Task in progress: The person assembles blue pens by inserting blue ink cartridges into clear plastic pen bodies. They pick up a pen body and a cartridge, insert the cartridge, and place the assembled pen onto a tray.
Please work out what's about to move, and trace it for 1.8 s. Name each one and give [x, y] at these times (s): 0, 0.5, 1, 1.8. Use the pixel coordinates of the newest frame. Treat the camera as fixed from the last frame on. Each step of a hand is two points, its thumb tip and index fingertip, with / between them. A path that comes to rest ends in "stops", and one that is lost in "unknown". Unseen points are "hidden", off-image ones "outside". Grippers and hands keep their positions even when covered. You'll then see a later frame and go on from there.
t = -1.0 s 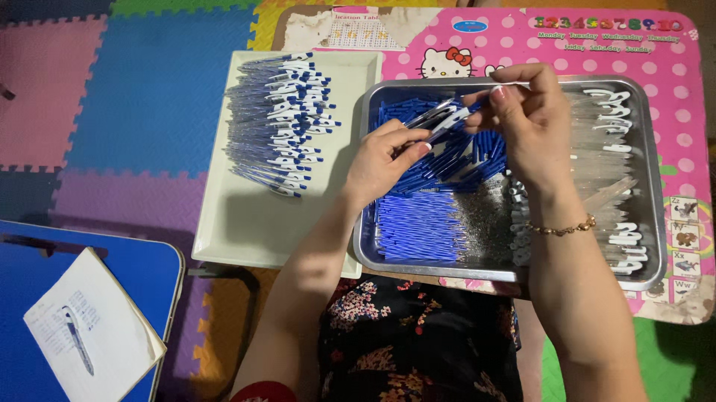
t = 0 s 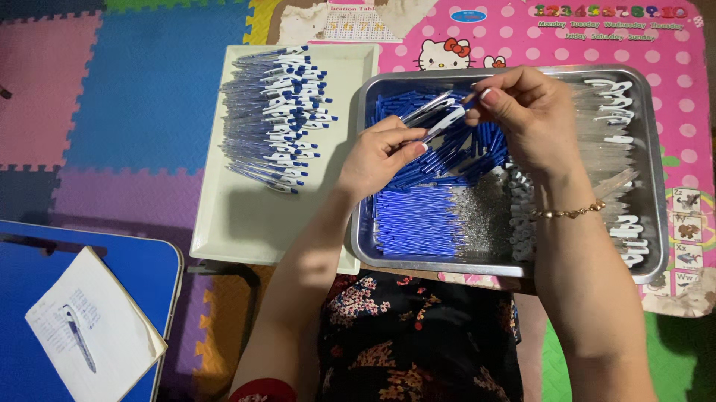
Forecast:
clear pen body with white clip: [439, 127] [438, 125] [438, 126] [263, 90]
left hand: [422, 147]/[426, 129] [423, 145]/[427, 126] [423, 145]/[426, 129] [255, 91]/[257, 81]
right hand: [482, 91]/[481, 88] [470, 94]/[471, 99] [466, 97]/[462, 97] [483, 91]/[485, 91]

